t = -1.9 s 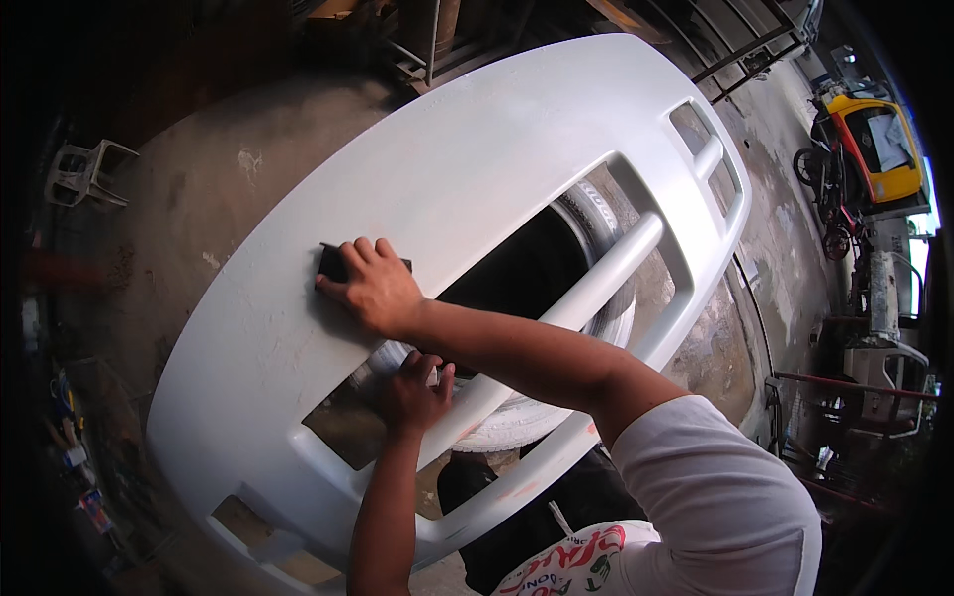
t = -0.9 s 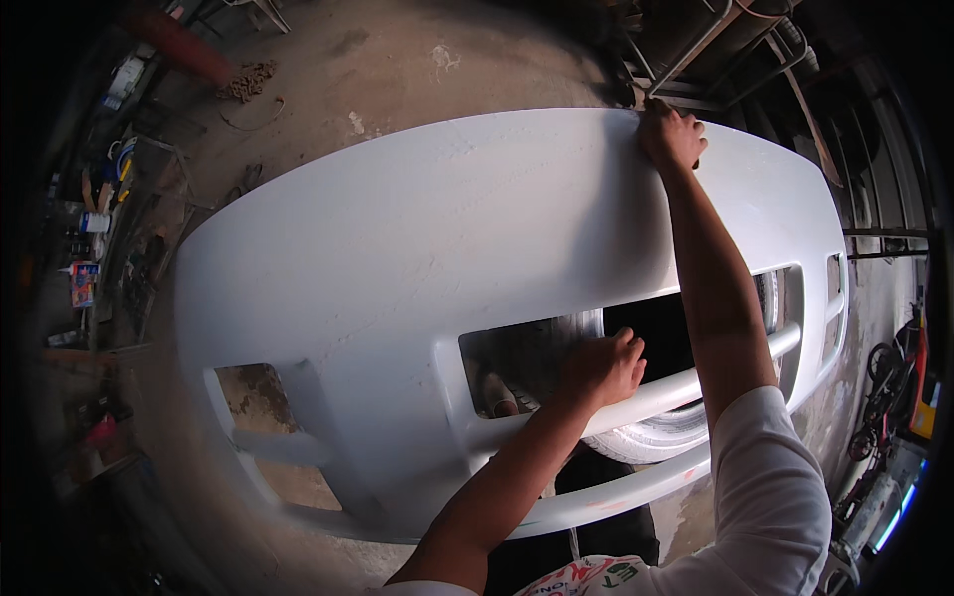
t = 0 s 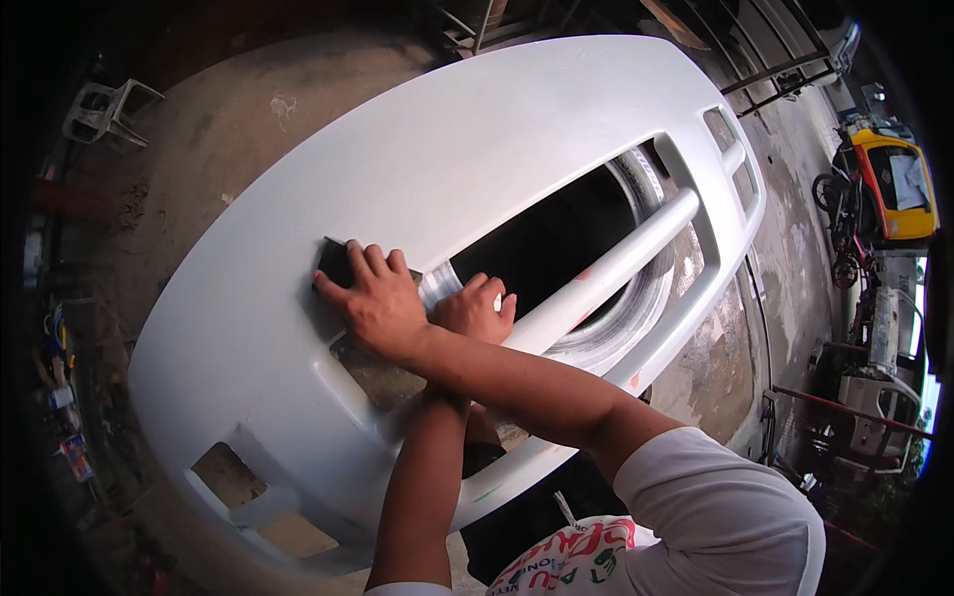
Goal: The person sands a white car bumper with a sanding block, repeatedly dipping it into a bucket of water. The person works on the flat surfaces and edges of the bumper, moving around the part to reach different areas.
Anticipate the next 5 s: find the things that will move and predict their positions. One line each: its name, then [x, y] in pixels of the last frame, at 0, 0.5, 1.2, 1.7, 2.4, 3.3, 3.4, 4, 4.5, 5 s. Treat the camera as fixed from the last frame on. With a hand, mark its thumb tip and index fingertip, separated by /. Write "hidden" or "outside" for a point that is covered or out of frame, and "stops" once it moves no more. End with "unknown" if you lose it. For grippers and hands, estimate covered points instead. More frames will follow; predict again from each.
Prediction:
black sanding block wrapped in sandpaper: [358, 268] [613, 188] [650, 454] [613, 468] [580, 383] [611, 354] [564, 342] [532, 287] [600, 253] [606, 254]
small white soap piece: [498, 302] [445, 309] hidden hidden [546, 432] [578, 386] [496, 384] [412, 361] [446, 364] [454, 370]
left hand: [503, 299]/[491, 297] [467, 294]/[466, 289] [671, 428]/[672, 408] [624, 439]/[623, 422] [541, 422]/[549, 419] [559, 376]/[567, 349] [484, 370]/[481, 349] [419, 340]/[416, 340] [446, 340]/[444, 343] [453, 342]/[450, 345]
right hand: [364, 272]/[353, 240] [625, 168]/[613, 155] [664, 426]/[646, 413] [621, 450]/[604, 443] [565, 390]/[560, 377] [608, 381]/[609, 355] [559, 367]/[553, 337] [545, 292]/[537, 279] [581, 271]/[583, 264] [583, 281]/[574, 261]

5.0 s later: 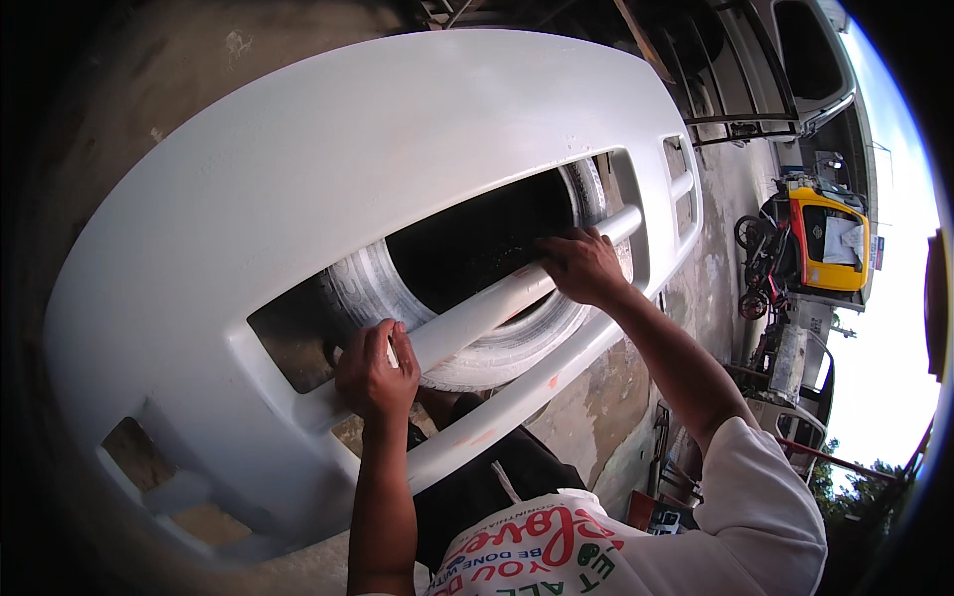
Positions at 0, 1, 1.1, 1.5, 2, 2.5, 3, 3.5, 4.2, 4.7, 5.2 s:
black sanding block wrapped in sandpaper: [558, 253] [555, 245] [475, 291] [505, 291] [519, 258] [540, 274] [486, 280] [562, 254] [632, 310] [567, 315] [499, 321]
small white soap piece: [392, 353] [396, 341] [382, 351] [387, 354] [390, 352] [395, 352] [381, 353] [386, 345] hidden hidden [470, 472]
left hand: [394, 322]/[390, 325] [403, 318]/[395, 322] [395, 321]/[386, 325] [397, 322]/[389, 326] [398, 317]/[390, 321] [399, 318]/[392, 322] [394, 317]/[386, 323] [387, 313]/[380, 319] [594, 245]/[584, 239] [601, 363]/[577, 327] [482, 462]/[469, 447]
right hand: [531, 276]/[524, 255] [536, 272]/[531, 248] [492, 308]/[478, 282] [514, 296]/[497, 276] [526, 272]/[513, 255] [542, 292]/[523, 271] [505, 287]/[487, 269] [544, 276]/[530, 256] [650, 302]/[640, 281] [584, 325]/[570, 302] [508, 328]/[492, 337]

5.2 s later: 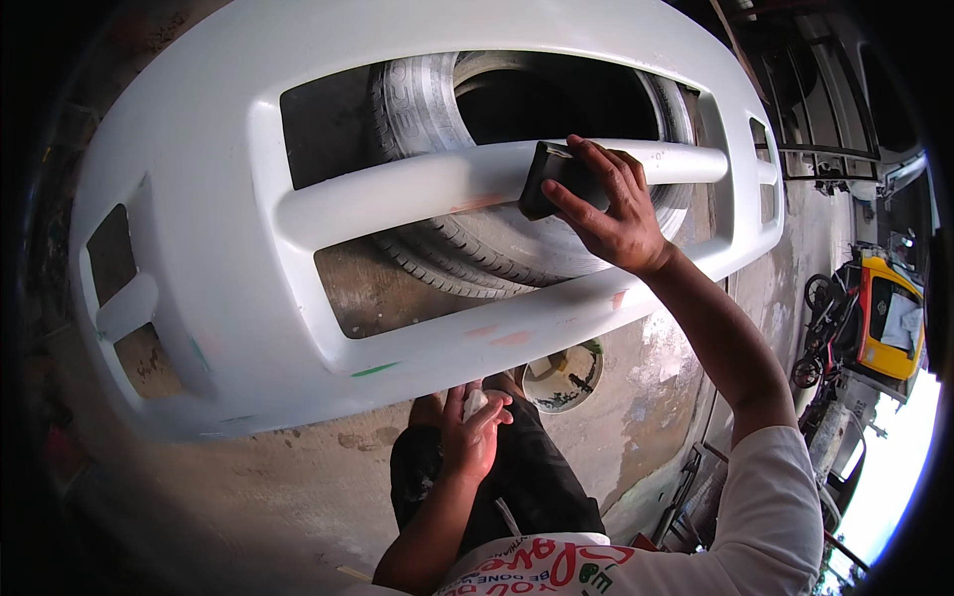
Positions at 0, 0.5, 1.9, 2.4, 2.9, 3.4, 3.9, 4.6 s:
black sanding block wrapped in sandpaper: [560, 182] [662, 153] [586, 178] [568, 172] [628, 180] [550, 174] [636, 192] [624, 180]
small white soap piece: [474, 405] [481, 411] [468, 425] [464, 430] [466, 423] [454, 427] [465, 419] [479, 413]
left hand: [494, 395]/[483, 373] [454, 389]/[463, 370] [428, 406]/[438, 378] [427, 404]/[436, 379] [430, 398]/[439, 375] [420, 397]/[434, 374] [424, 395]/[435, 374] [440, 389]/[455, 374]
right hand: [569, 208]/[547, 185] [651, 178]/[652, 141] [603, 187]/[574, 190] [584, 183]/[559, 189] [615, 186]/[601, 188] [582, 174]/[551, 179] [601, 188]/[583, 193] [594, 186]/[575, 193]

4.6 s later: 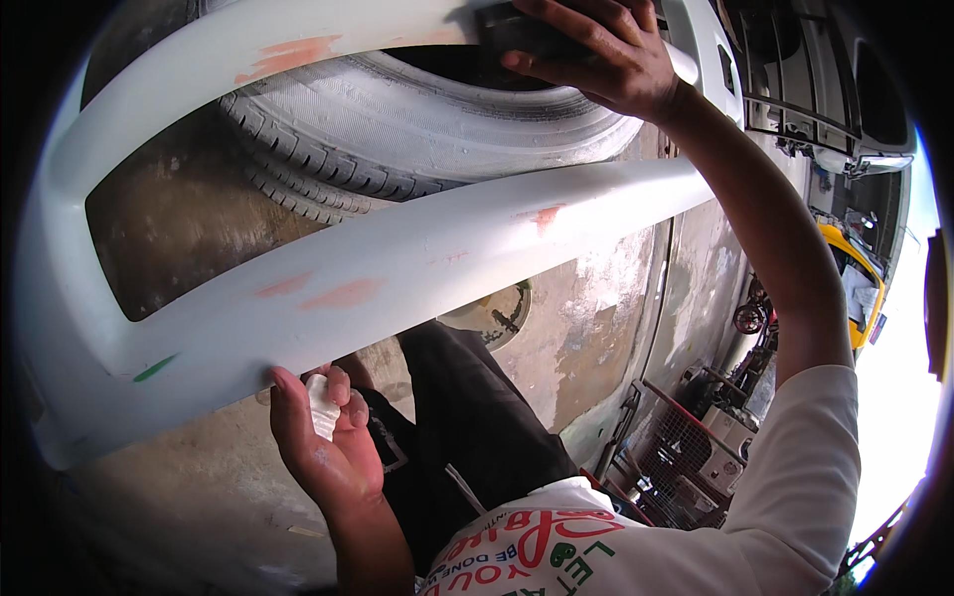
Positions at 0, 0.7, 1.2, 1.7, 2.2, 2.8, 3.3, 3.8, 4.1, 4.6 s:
black sanding block wrapped in sandpaper: [537, 42] [448, 29] [390, 28] [330, 33] [252, 45] outside [286, 29] [445, 17] [272, 42] [71, 177]
small white soap piece: [322, 407] [318, 429] [302, 418] [287, 441] [303, 437] [302, 423] [292, 431] [318, 416] [298, 414] hidden
left hand: [259, 380]/[288, 351] [283, 402]/[310, 388] [267, 415]/[306, 391] [276, 397]/[294, 370] [294, 399]/[318, 380] [293, 375]/[317, 361] [300, 397]/[321, 377] [310, 377]/[327, 360] [286, 371]/[315, 363] [313, 376]/[338, 349]
right hand: [488, 55]/[449, 59] [433, 57]/[383, 70] [229, 27]/[175, 91] [358, 57]/[314, 77] [331, 28]/[260, 57] [379, 36]/[333, 40] [324, 33]/[259, 55] [473, 51]/[420, 64] [247, 83]/[197, 124] [156, 136]/[132, 152]

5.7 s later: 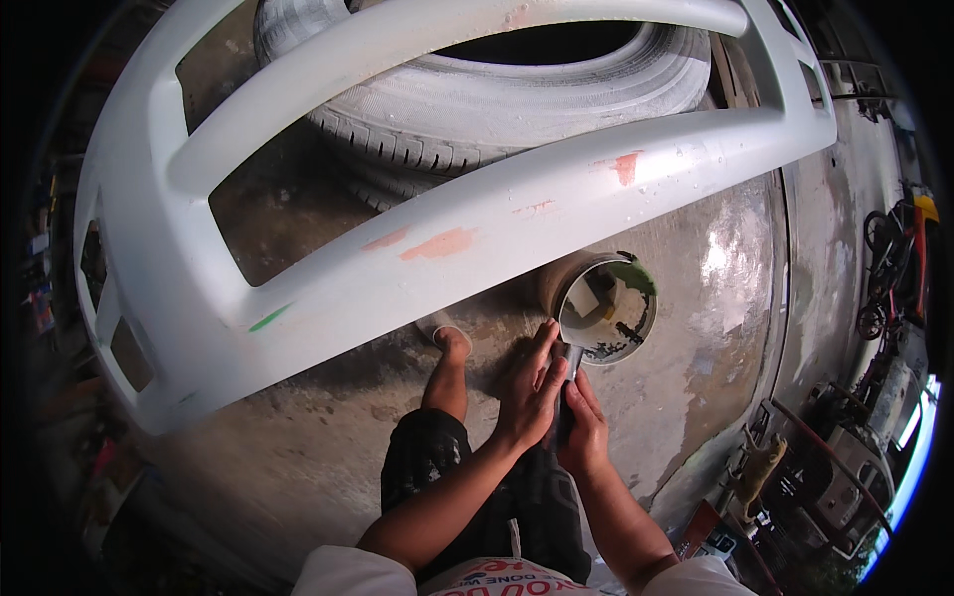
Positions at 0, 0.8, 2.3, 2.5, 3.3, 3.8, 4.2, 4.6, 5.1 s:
black sanding block wrapped in sandpaper: [568, 390] [615, 411] [786, 248] [608, 210] [369, 254] [533, 183] [392, 272] [390, 250] [605, 208]
left hand: [562, 362]/[550, 324] [606, 378]/[596, 375] [814, 318]/[811, 227] [748, 293]/[742, 205] [258, 371]/[286, 355] [252, 373]/[289, 359] [252, 378]/[287, 365] [249, 373]/[288, 363] [243, 368]/[287, 356]
right hand: [571, 385]/[565, 363] [641, 398]/[616, 383] [783, 283]/[771, 229] [706, 244]/[654, 171] [371, 284]/[367, 227] [491, 206]/[500, 151] [394, 304]/[368, 249] [393, 293]/[364, 239] [500, 257]/[514, 199]

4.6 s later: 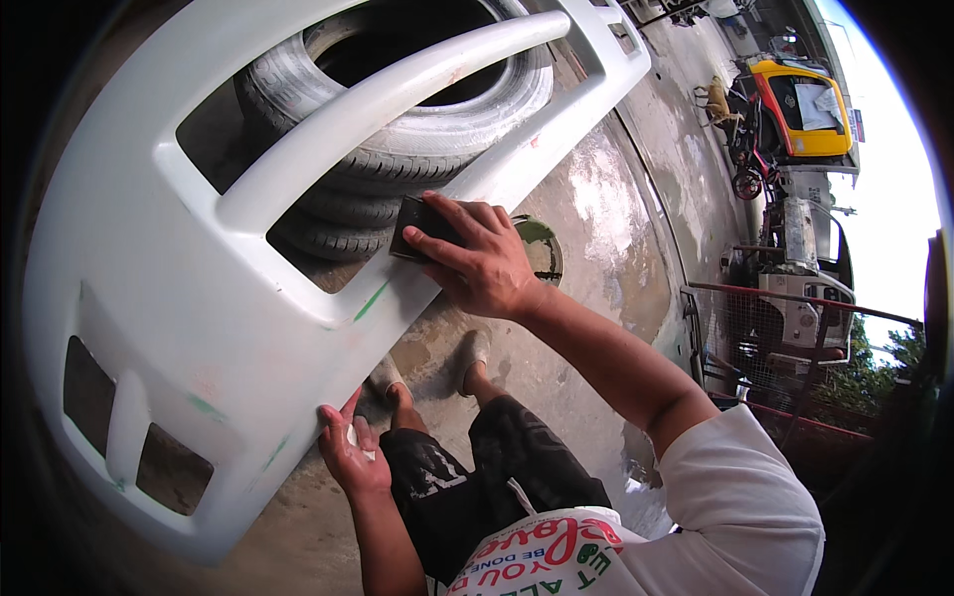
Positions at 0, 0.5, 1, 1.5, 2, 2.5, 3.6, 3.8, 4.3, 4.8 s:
black sanding block wrapped in sandpaper: [429, 232] [539, 168] [482, 222] [514, 196] [484, 208] [489, 186] [530, 175] [573, 135] [484, 188] [561, 120]
left hand: [317, 405]/[340, 387] [310, 403]/[337, 381] [297, 404]/[324, 383] [294, 409]/[318, 385] [297, 406]/[324, 383] [300, 405]/[323, 380] [294, 410]/[316, 385] [297, 404]/[320, 382] [287, 412]/[301, 389] [296, 409]/[313, 386]
right hand: [435, 263]/[413, 229] [489, 218]/[493, 179] [479, 255]/[466, 222] [495, 220]/[508, 183] [481, 242]/[472, 206] [472, 214]/[478, 174] [517, 200]/[517, 168] [558, 149]/[565, 122] [482, 213]/[463, 184] [553, 139]/[546, 112]

